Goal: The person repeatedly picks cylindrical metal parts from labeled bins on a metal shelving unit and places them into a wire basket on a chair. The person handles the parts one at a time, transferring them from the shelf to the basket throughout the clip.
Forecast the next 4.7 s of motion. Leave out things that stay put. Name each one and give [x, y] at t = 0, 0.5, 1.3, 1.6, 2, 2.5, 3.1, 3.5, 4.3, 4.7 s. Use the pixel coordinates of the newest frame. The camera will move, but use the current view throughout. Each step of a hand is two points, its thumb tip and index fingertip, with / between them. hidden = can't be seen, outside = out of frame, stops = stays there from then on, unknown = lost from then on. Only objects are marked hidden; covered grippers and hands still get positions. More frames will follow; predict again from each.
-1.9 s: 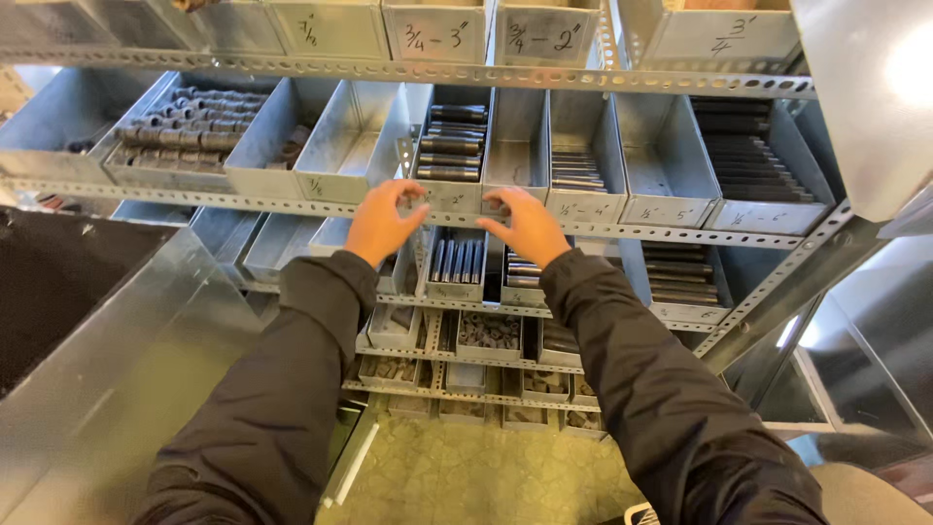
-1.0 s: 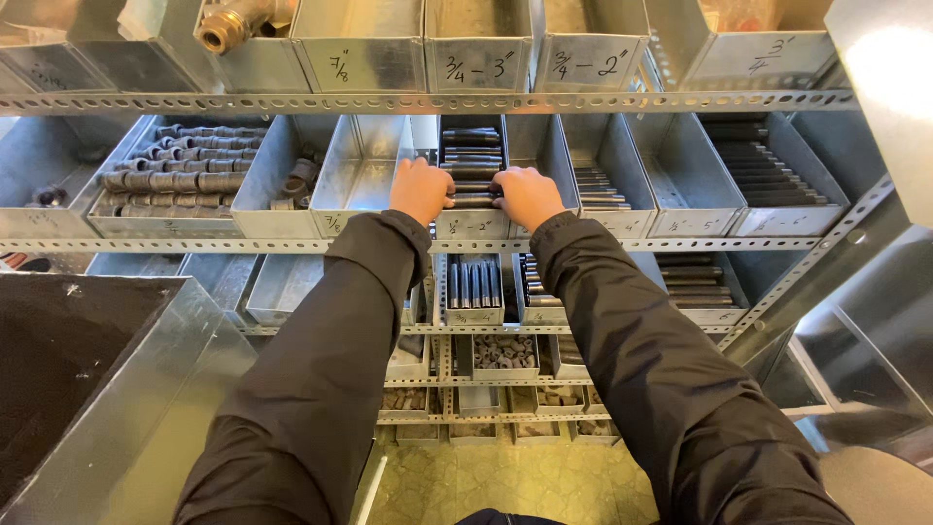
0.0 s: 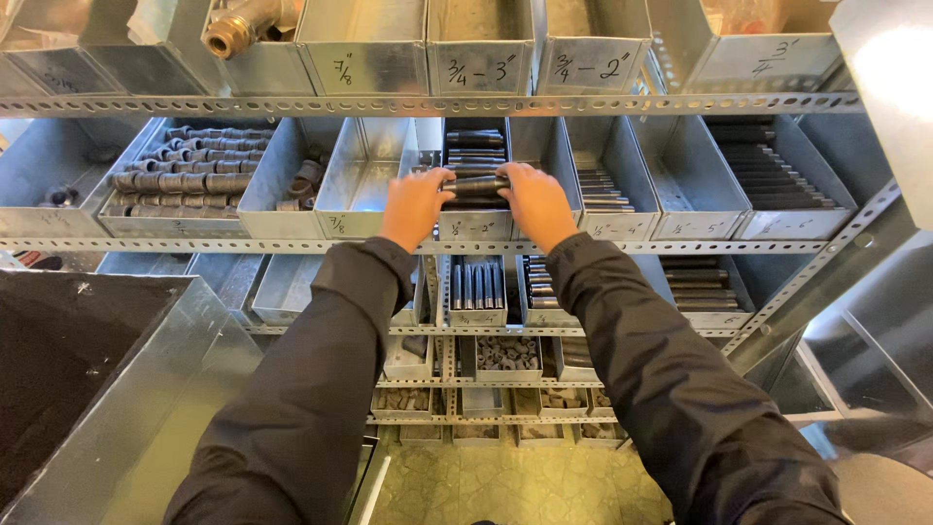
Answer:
dark threaded metal pipe: [475, 184] [477, 321] [528, 482] outside outside outside outside outside outside outside
left hand: [452, 193]/[453, 176] [449, 331]/[439, 309] [491, 461]/[495, 458] [589, 503]/[595, 500] outside outside outside outside outside/[705, 518] [626, 493]/[601, 441]
right hand: [502, 190]/[501, 172] [520, 335]/[524, 305] [554, 523]/[569, 498] outside outside outside outside outside outside outside/[764, 470]

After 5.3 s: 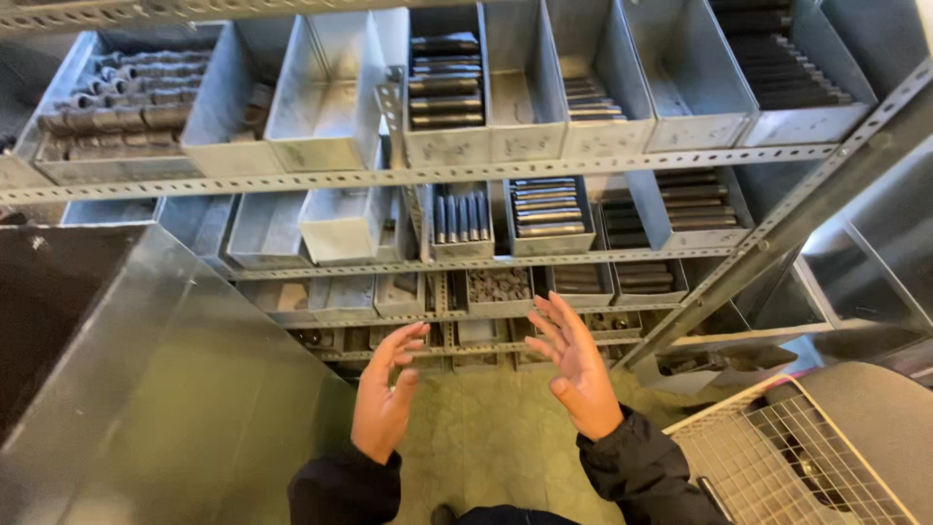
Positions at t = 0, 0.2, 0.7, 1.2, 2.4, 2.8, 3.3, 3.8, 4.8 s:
dark threaded metal pipe: hidden hidden [437, 97] [453, 81] [474, 269] [511, 353] [609, 452] [700, 491] [695, 503]
left hand: [418, 365]/[424, 325] [385, 307]/[394, 276] [435, 165]/[421, 135] [429, 112]/[422, 92] [452, 285]/[451, 266] [481, 356]/[484, 340] [570, 449]/[567, 433] [685, 482]/[674, 465] [669, 499]/[667, 481]
right hand: [553, 376]/[555, 296] [496, 356]/[514, 278] [465, 251]/[498, 188] [482, 224]/[512, 155] [521, 282]/[518, 255] [551, 379]/[551, 357] [638, 481]/[639, 459] outside/[713, 518] outside

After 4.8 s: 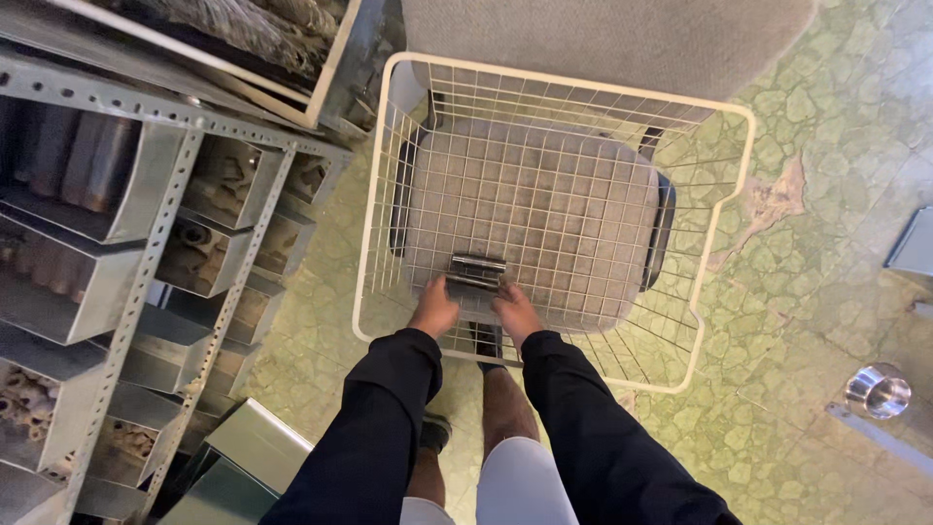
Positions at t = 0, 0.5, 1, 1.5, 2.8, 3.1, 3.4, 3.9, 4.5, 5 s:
left hand: [450, 310]/[443, 277] [458, 298]/[450, 269] [367, 419]/[353, 383] outside unknown
right hand: [491, 300]/[503, 279] [512, 298]/[526, 270] [474, 336]/[479, 282] outside unknown

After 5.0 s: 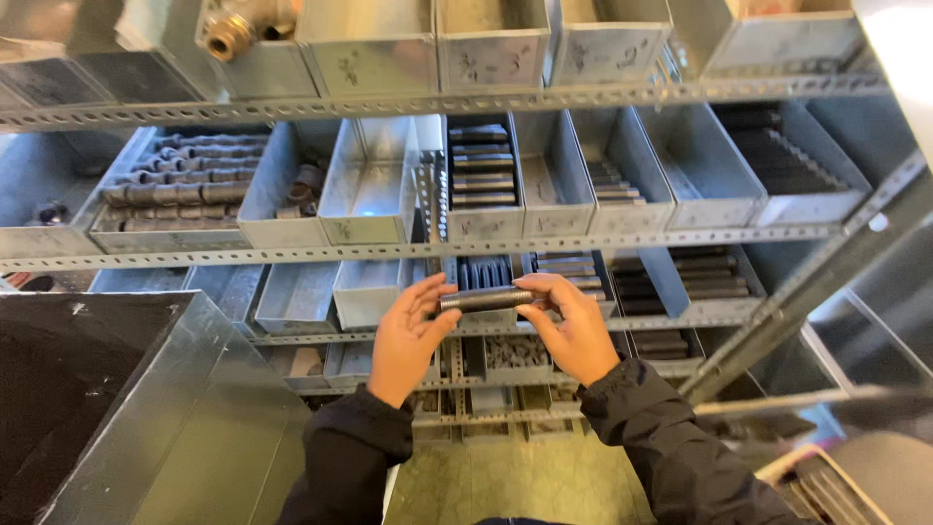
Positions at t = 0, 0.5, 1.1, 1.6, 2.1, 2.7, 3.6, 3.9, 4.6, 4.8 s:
dark threaded metal pipe: [485, 299] [515, 417] outside outside outside outside outside hidden hidden hidden
left hand: [456, 313]/[442, 277] [478, 422]/[482, 397] outside/[599, 518] outside outside outside outside outside/[758, 485] [550, 448]/[520, 399] [477, 434]/[451, 383]
right hand: [522, 308]/[518, 287] [557, 438]/[555, 407] outside outside outside outside outside outside [632, 464]/[617, 396] [571, 449]/[568, 381]

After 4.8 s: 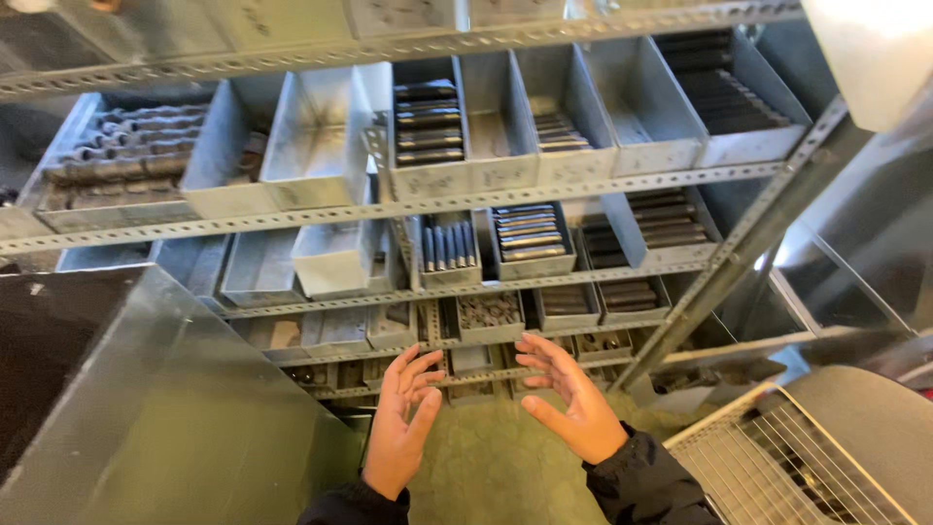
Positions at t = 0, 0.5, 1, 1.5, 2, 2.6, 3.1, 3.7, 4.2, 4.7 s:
dark threaded metal pipe: hidden hidden [429, 139] [429, 139] [429, 135] [418, 125] [415, 136] [413, 275] [512, 371] [652, 426]
left hand: [436, 385]/[415, 342] [364, 303]/[361, 269] [405, 191]/[407, 177] [416, 148]/[411, 143] [412, 164]/[406, 148] [399, 131]/[393, 118] [399, 156]/[396, 134] [385, 299]/[388, 275] [473, 376]/[476, 357] [598, 405]/[592, 395]
right hand: [524, 393]/[526, 332] [443, 322]/[460, 274] [452, 196]/[464, 164] [454, 137]/[450, 107] [456, 137]/[450, 108] [458, 134]/[461, 108] [456, 142]/[448, 124] [455, 288]/[451, 268] [547, 390]/[546, 370] [659, 472]/[676, 441]

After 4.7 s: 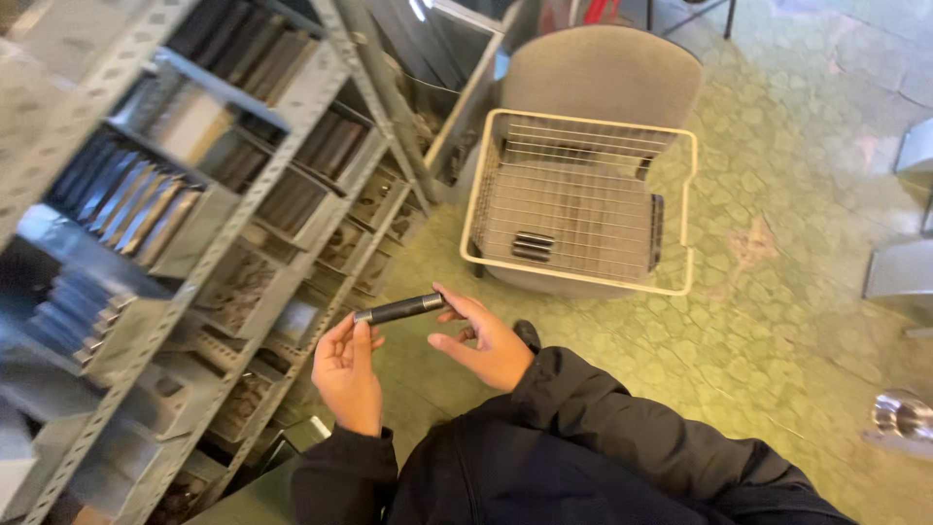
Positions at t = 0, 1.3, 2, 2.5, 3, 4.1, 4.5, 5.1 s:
dark threaded metal pipe: [399, 309] [527, 266] [528, 267] [529, 247] hidden hidden hidden hidden
left hand: [359, 327]/[353, 318] [511, 270]/[504, 262] [512, 273]/[507, 260] [482, 266]/[474, 254] [344, 319]/[319, 301] outside outside outside
right hand: [434, 337]/[435, 285] [534, 283]/[538, 284] [541, 280]/[547, 272] [548, 262]/[550, 242] [413, 262]/[394, 216] outside outside outside

